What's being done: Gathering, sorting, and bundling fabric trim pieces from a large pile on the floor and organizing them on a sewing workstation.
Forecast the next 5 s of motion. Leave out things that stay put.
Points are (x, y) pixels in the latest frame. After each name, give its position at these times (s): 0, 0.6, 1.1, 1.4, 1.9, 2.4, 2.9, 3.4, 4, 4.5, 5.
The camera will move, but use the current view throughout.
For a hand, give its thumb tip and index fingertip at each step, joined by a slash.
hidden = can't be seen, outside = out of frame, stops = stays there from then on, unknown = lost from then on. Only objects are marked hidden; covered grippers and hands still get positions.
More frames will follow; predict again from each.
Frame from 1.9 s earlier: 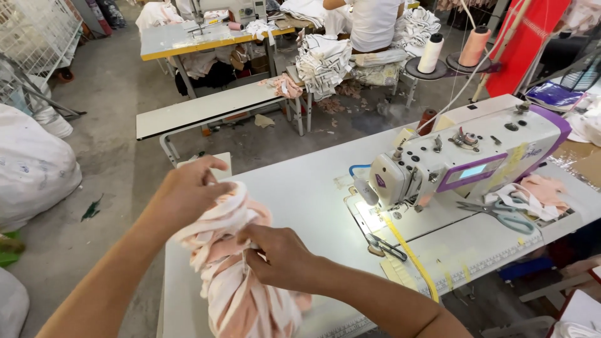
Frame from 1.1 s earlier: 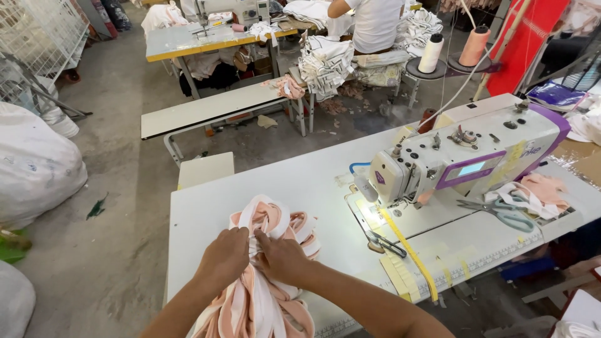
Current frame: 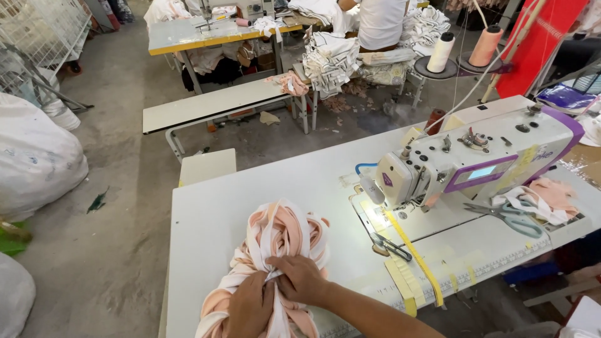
bundle of peach and white fabric trim: (270, 272) (271, 271) (271, 271) (271, 273) (237, 246) (252, 264) (254, 270) stops
white striped fabric tie strip: (273, 274) (275, 275) (275, 274) (266, 254) (273, 216) (261, 285) (278, 290) (279, 293) stops
left hand: (270, 282)/(268, 286) (270, 283)/(269, 281) (271, 282)/(270, 284) (253, 255)/(253, 252) (244, 219)/(221, 239) (267, 287)/(262, 297) (273, 295)/(268, 308) (273, 297)/(268, 310) stops
right hand: (280, 274)/(269, 262) (282, 275)/(270, 262) (283, 273)/(271, 260) (281, 262)/(272, 248) (247, 322)/(240, 297) (276, 304)/(263, 291) (281, 294)/(276, 271) (284, 297)/(275, 271) stops

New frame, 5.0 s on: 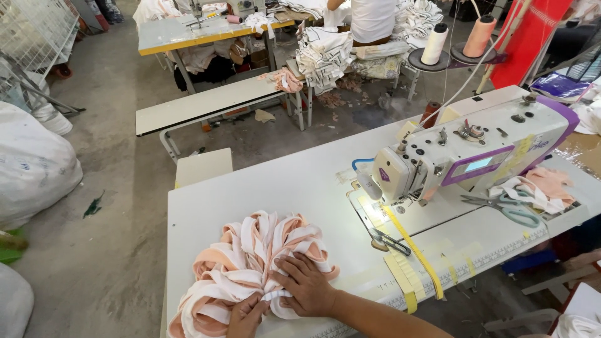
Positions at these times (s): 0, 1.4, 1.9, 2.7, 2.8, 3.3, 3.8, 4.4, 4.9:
bundle of peach and white fabric trim: (249, 272) (249, 272) (253, 302) (239, 295) (237, 294) (236, 294) (227, 283) (263, 292) (263, 297)
white striped fabric tie strip: (274, 295) (272, 290) (238, 250) (234, 252) (234, 252) (231, 248) (231, 253) (232, 250) (238, 260)
left hand: (268, 300)/(262, 312) (267, 295)/(257, 307) (219, 266)/(222, 267) (227, 248)/(227, 260) (225, 253)/(231, 262) (203, 255)/(204, 263) (206, 246)/(217, 241) (223, 260)/(227, 243) (230, 265)/(233, 273)
right hand: (280, 300)/(271, 274) (281, 288)/(269, 270) (246, 245)/(225, 257) (239, 259)/(245, 256) (241, 255)/(246, 257) (259, 237)/(273, 253) (255, 281)/(264, 282) (234, 232)/(240, 247) (240, 246)/(243, 253)

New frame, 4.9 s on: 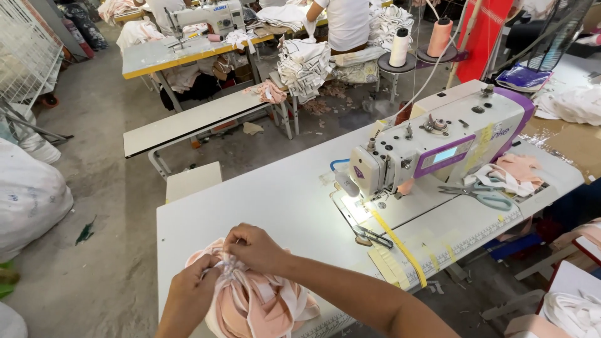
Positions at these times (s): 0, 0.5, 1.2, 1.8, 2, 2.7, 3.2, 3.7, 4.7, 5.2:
bundle of peach and white fabric trim: (252, 296) (245, 302) (246, 300) (250, 291) (240, 285) (238, 300) (237, 291) (236, 315) outside outside
white striped fabric tie strip: (225, 263) (221, 270) (224, 265) (233, 254) (231, 260) (216, 264) (228, 270) (247, 238) outside outside
left hand: (218, 268)/(221, 276) (216, 270)/(222, 273) (214, 271)/(225, 267) (200, 272)/(206, 275) (178, 282)/(189, 280) (223, 273)/(225, 263) (208, 277)/(214, 272) outside/(267, 324) outside outside
right hand: (226, 249)/(229, 255) (223, 278)/(231, 273) (233, 259)/(243, 266) (256, 247)/(266, 250) (274, 237)/(285, 243) (223, 245)/(223, 257) (242, 241)/(249, 240) (236, 259)/(239, 250) outside outside

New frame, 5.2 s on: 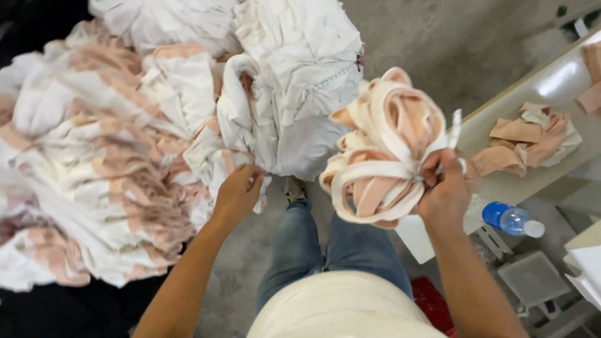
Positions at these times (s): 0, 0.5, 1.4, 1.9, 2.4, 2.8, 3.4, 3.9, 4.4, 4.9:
bundle of peach and white fabric trim: (387, 152) (355, 171) (335, 106) (326, 88) (344, 70) (348, 69) (343, 71) (342, 82) (344, 81) (339, 80)
white striped fabric tie strip: (453, 136) (378, 173) (328, 106) (314, 65) (317, 50) (318, 49) (320, 55) (316, 70) (309, 75) (307, 72)
left hand: (264, 179)/(264, 176) (298, 90)/(287, 76) (309, 66)/(312, 61) (312, 54)/(319, 47) (314, 28)/(316, 31) (309, 52)/(312, 53) (316, 70)/(321, 59) (309, 76)/(309, 73) (304, 77)/(306, 74) (300, 71)/(303, 68)
right hand: (447, 152)/(430, 170) (377, 174)/(374, 190) (331, 109)/(330, 114) (307, 72)/(301, 71) (319, 65)/(323, 64) (323, 44)/(317, 45) (312, 52)/(308, 51) (324, 70)/(322, 59) (315, 77)/(314, 72) (310, 66)/(308, 67)

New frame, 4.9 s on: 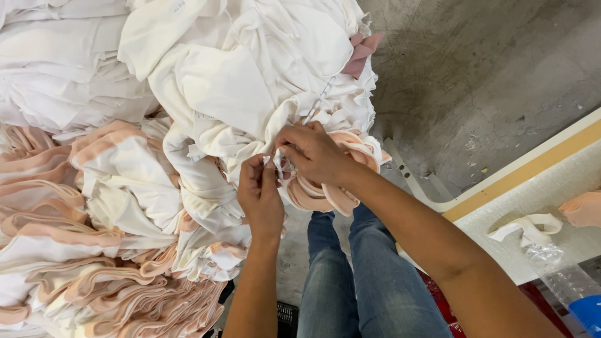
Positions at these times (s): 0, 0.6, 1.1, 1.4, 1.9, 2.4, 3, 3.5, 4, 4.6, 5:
white striped fabric tie strip: (278, 161) (283, 165) (294, 146) (286, 157) (280, 154) (284, 157) (297, 153) hidden hidden hidden (302, 153)
left hand: (267, 165)/(269, 158) (278, 172)/(286, 161) (256, 170)/(264, 162) (279, 159)/(284, 151) (279, 162)/(273, 157) (283, 165)/(289, 161) (274, 167)/(280, 154) (259, 162)/(262, 158) (281, 157)/(269, 150) (274, 161)/(278, 159) (276, 164)/(272, 149)
right hand: (280, 148)/(279, 150) (287, 179)/(290, 160) (333, 141)/(336, 145) (294, 172)/(301, 167) (279, 155)/(281, 153) (290, 150)/(290, 148) (318, 139)/(323, 139) (282, 139)/(274, 132) (303, 153)/(295, 152) (285, 156)/(288, 156) (321, 149)/(317, 149)

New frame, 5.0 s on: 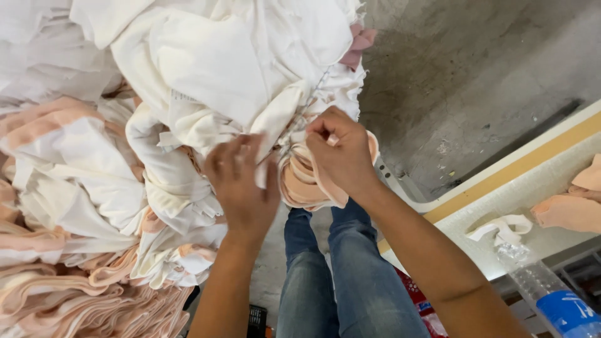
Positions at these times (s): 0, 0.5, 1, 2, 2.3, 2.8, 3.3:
mauve fabric tag: (358, 45) (358, 45) (356, 54) (343, 0) (328, 7) (320, 13) (325, 36)
left hand: (265, 148)/(263, 131) (302, 127)/(309, 103) (356, 65)/(372, 34) outside outside (308, 29)/outside (310, 73)/(291, 25)
right hand: (312, 135)/(309, 135) (368, 68)/(374, 47) (359, 57)/(371, 44) (371, 17)/(377, 12) (341, 21)/(341, 13) outside outside

